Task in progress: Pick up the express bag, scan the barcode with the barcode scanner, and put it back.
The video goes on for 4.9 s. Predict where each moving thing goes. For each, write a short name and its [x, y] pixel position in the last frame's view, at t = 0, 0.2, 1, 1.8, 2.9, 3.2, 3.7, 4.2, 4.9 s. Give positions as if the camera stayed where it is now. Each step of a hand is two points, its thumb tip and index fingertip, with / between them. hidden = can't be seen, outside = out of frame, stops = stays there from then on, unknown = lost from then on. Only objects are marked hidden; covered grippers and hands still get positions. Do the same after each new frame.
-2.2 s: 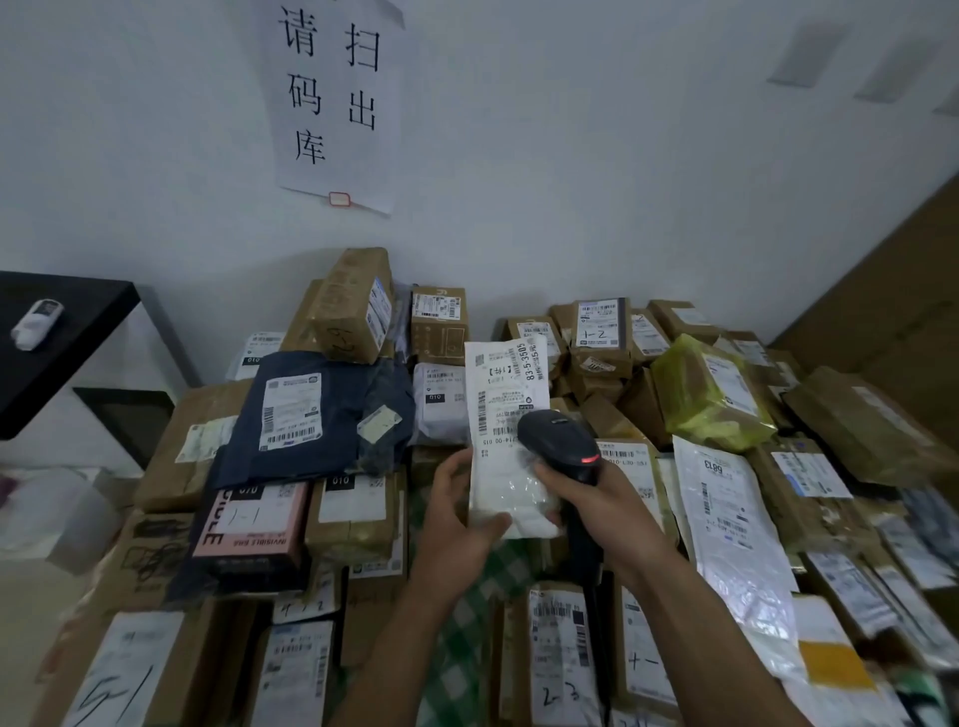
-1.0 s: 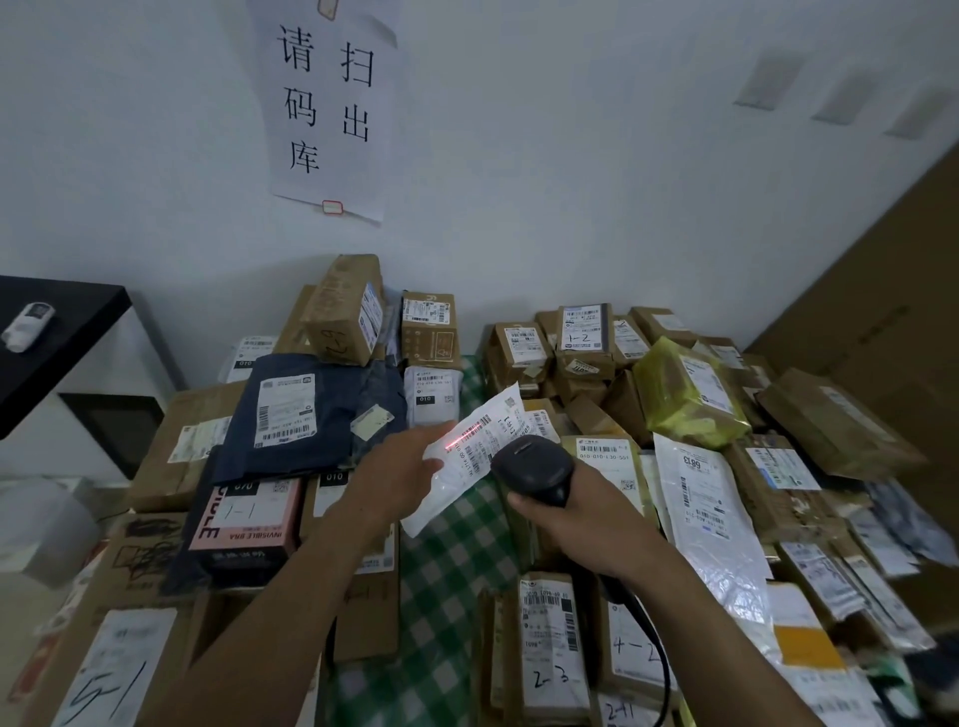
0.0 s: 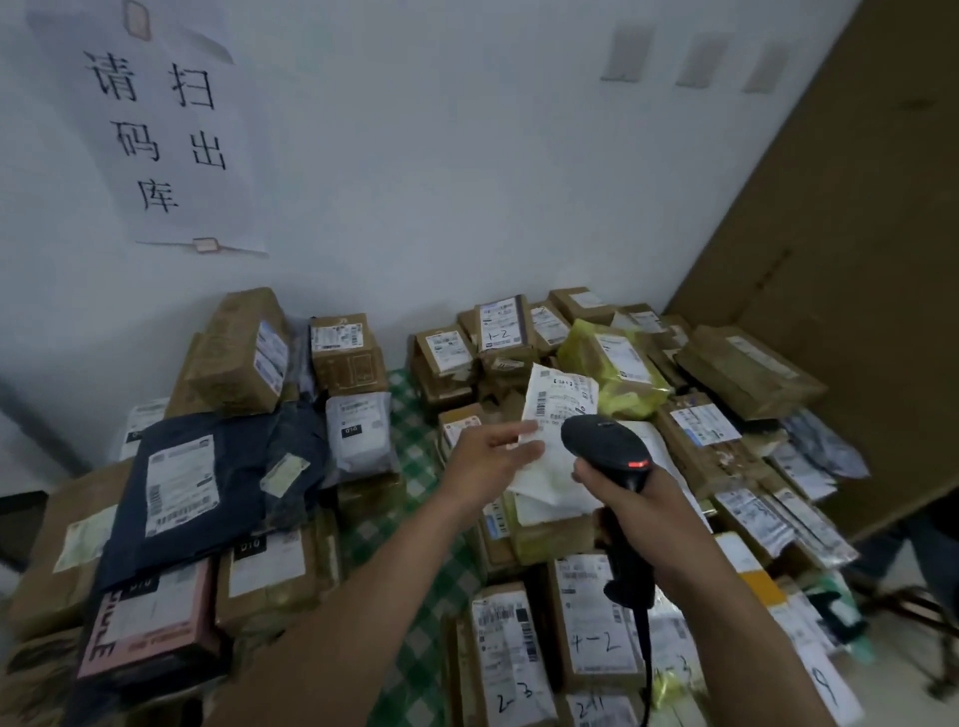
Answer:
black barcode scanner: [614, 468] [651, 472] [494, 451] [506, 450] [522, 469] [507, 465] [502, 465] [500, 406] [512, 393]
flat white express bag: [554, 442] [592, 444] [612, 464] stops
small white 010 express pouch: [361, 435] [361, 435] [360, 420] [400, 416] [424, 444] [422, 435] [413, 439] [409, 378] [451, 337]
left hand: [541, 442]/[536, 418] [581, 441]/[576, 434] [397, 450]/[369, 428] [426, 435]/[365, 419] [419, 474]/[390, 433] [419, 469]/[393, 430] [414, 467]/[384, 434] [407, 395]/[384, 379] [454, 348]/[444, 336]
right hand: [576, 465]/[577, 460] [613, 467]/[617, 460] [465, 450]/[467, 446] [480, 451]/[480, 449] [484, 470]/[484, 462] [468, 467]/[467, 475] [466, 471]/[466, 483] [469, 405]/[468, 410] [489, 389]/[489, 399]

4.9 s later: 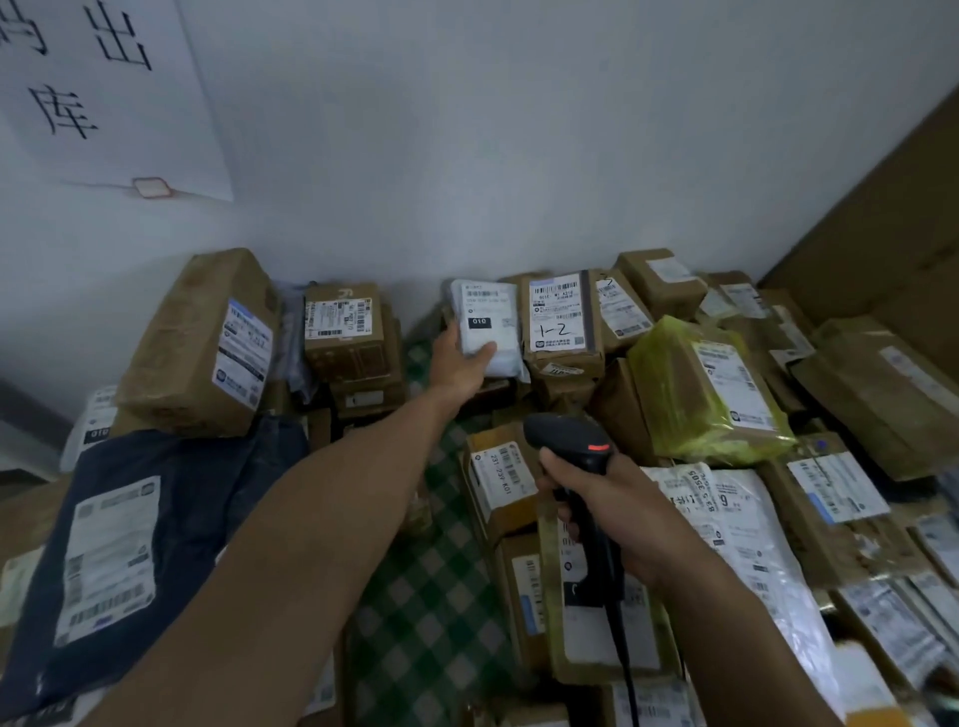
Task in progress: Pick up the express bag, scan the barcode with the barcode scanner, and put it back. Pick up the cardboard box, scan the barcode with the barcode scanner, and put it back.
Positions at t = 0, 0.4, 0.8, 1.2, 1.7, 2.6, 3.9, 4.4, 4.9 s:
black barcode scanner: [575, 457] [577, 463] [542, 511] [535, 525] [521, 526] [552, 675] outside outside outside
flat tape-wrapped cardboard box: [373, 455] [373, 455] [384, 461] [407, 468] [430, 495] [425, 566] [418, 605] [405, 599] [393, 611]
left hand: [491, 343]/[478, 323] [487, 370]/[434, 345] [421, 497]/[377, 456] [449, 520]/[345, 488] [463, 542]/[403, 507] [438, 705]/[377, 626] [444, 706]/[343, 601] [432, 682]/[350, 586] [411, 670]/[330, 588]
right hand: [541, 450]/[539, 457] [540, 456]/[537, 450] [505, 510]/[501, 503] [498, 525]/[494, 532] [485, 527]/[484, 534] [499, 675]/[516, 627] outside outside outside

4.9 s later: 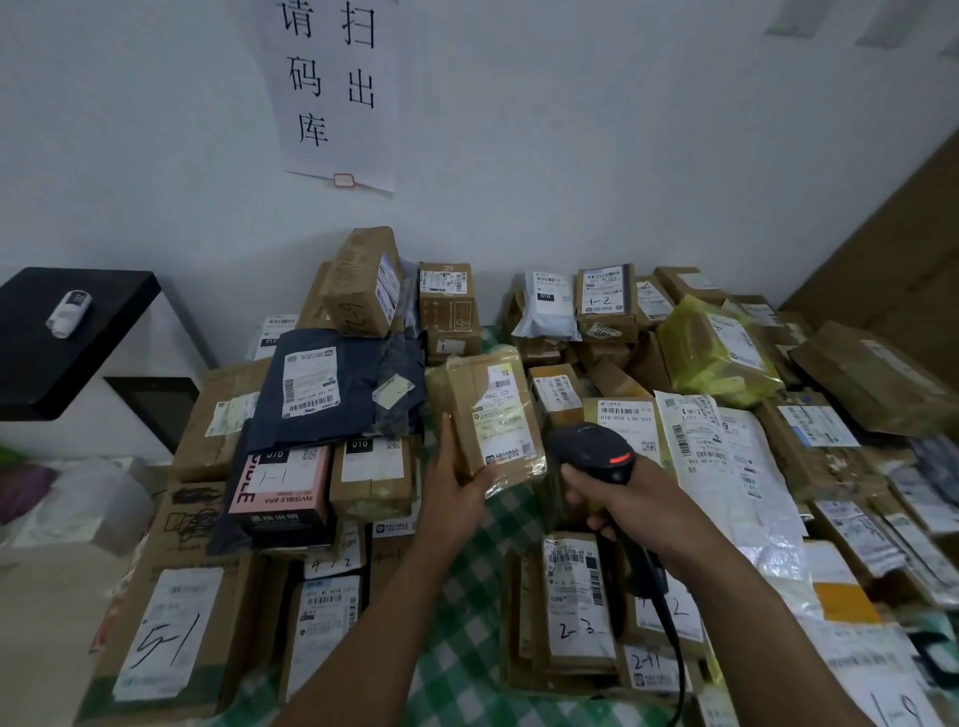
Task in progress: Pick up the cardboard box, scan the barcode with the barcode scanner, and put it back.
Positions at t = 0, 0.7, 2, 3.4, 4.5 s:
black barcode scanner: [598, 466] [592, 464] [547, 331] [559, 331] [568, 367]
flat tape-wrapped cardboard box: [493, 418] [510, 480] [513, 497] stops
small cardboard box with white lettering: [445, 294] [445, 294] [448, 286] [498, 283] [500, 316]
left hand: [497, 465]/[449, 411] [503, 502]/[494, 475] [461, 289]/[414, 278] [498, 296]/[467, 258] [491, 283]/[495, 272]
right hand: [564, 468]/[565, 466] [561, 465]/[564, 459] [525, 330]/[524, 334] [536, 330]/[534, 332] [537, 376]/[542, 361]

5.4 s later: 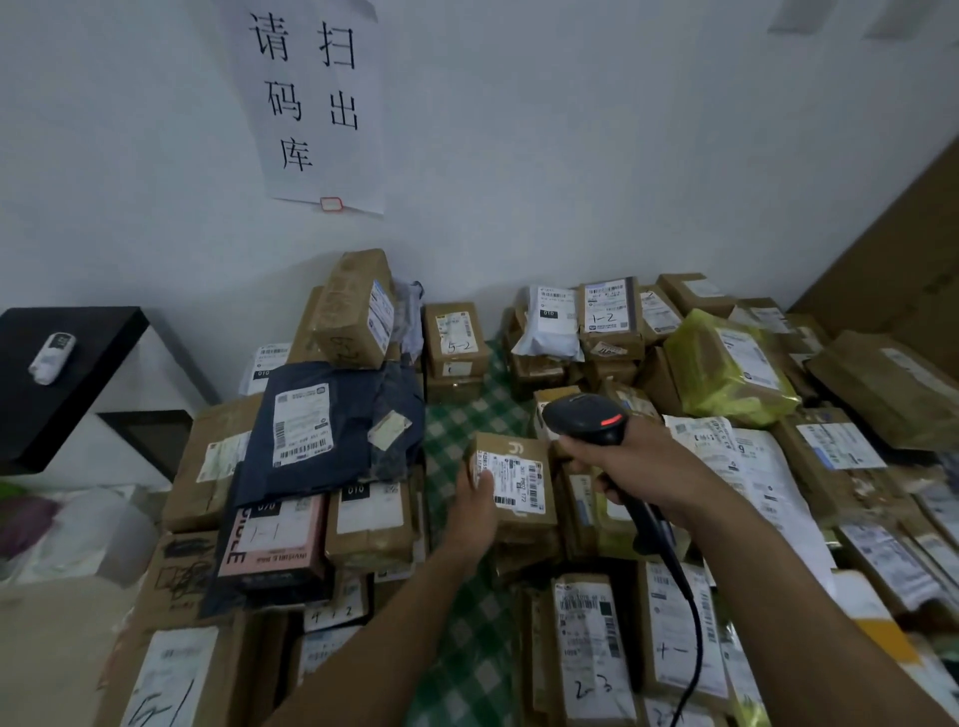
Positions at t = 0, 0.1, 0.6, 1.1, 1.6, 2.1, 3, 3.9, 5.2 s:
black barcode scanner: [593, 432] [589, 436] [565, 430] [555, 376] [562, 385] [565, 375] [605, 375] [574, 393] [560, 375]
small cardboard box with white lettering: [511, 486] [517, 504] [530, 511] stops
cardboard box marked 5-2: [454, 337] [454, 337] [454, 337] [454, 337] [456, 332] [469, 321] [508, 354] [495, 365] [494, 424]
left hand: [483, 470]/[479, 456] [484, 490]/[482, 481] [510, 496]/[487, 483] [479, 362]/[457, 362] [490, 344]/[422, 348] [508, 348]/[443, 348] [521, 401]/[467, 358] [504, 410]/[455, 358] [487, 448]/[474, 422]
right hand: [563, 438]/[561, 433] [561, 443]/[559, 445] [536, 437]/[537, 434] [527, 377]/[529, 383] [538, 382]/[539, 385] [542, 372]/[542, 374] [569, 371]/[573, 360] [540, 400]/[539, 404] [535, 377]/[533, 375]

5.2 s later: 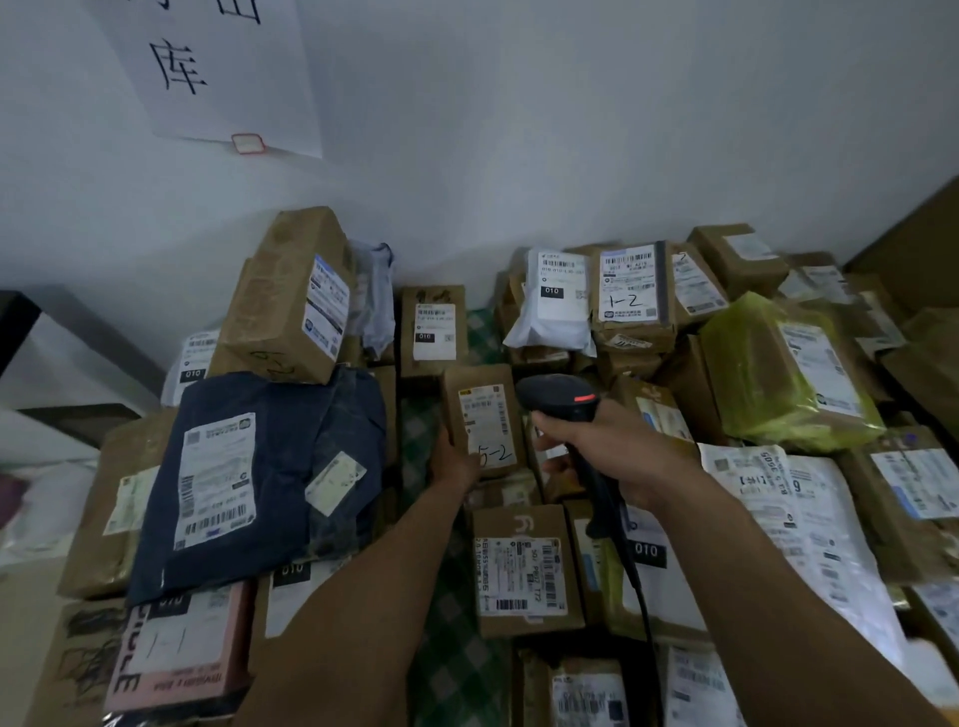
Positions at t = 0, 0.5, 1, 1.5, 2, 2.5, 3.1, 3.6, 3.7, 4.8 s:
black barcode scanner: [566, 412] [562, 408] [567, 404] [563, 403] [564, 398] [611, 400] [633, 443] [643, 445] [638, 444] [645, 579]
cardboard box marked 5-2: [484, 420] [483, 427] [491, 438] [491, 438] [491, 438] [491, 438] [491, 438] [491, 438] hidden hidden
cardboard box with 010 label and black scribble: [433, 330] [433, 330] [434, 329] [469, 321] [450, 303] [484, 301] [492, 346] [473, 373] [477, 386] [489, 406]
left hand: [474, 459]/[459, 424] [482, 438]/[476, 422] [453, 366]/[400, 351] [491, 362]/[452, 338] [470, 338]/[420, 317] [504, 376]/[430, 326] [504, 441]/[438, 375] [472, 434]/[433, 397] [472, 439]/[438, 404] [526, 482]/[515, 452]
right hand: [531, 414]/[528, 410] [530, 412]/[528, 414] [537, 406]/[532, 409] [533, 405]/[529, 413] [534, 398]/[530, 408] [565, 396]/[560, 396] [574, 440]/[570, 458] [587, 437]/[580, 433] [583, 441]/[578, 436] [594, 583]/[587, 575]

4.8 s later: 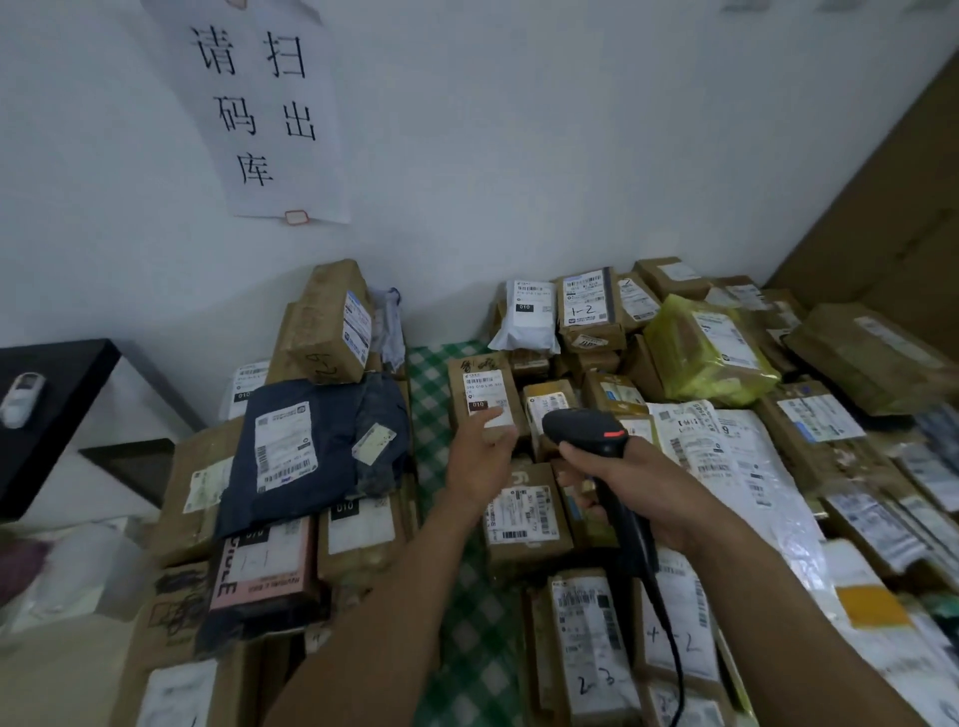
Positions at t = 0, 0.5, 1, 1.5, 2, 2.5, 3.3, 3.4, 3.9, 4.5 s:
black barcode scanner: [593, 445] [592, 663] outside outside outside outside outside outside outside outside
left hand: [516, 425]/[507, 411] [490, 643]/[478, 623] outside/[337, 722] outside outside outside outside outside outside/[344, 713] outside/[473, 723]
right hand: [560, 448]/[558, 456] [558, 687]/[556, 622] outside outside outside outside outside outside outside outside

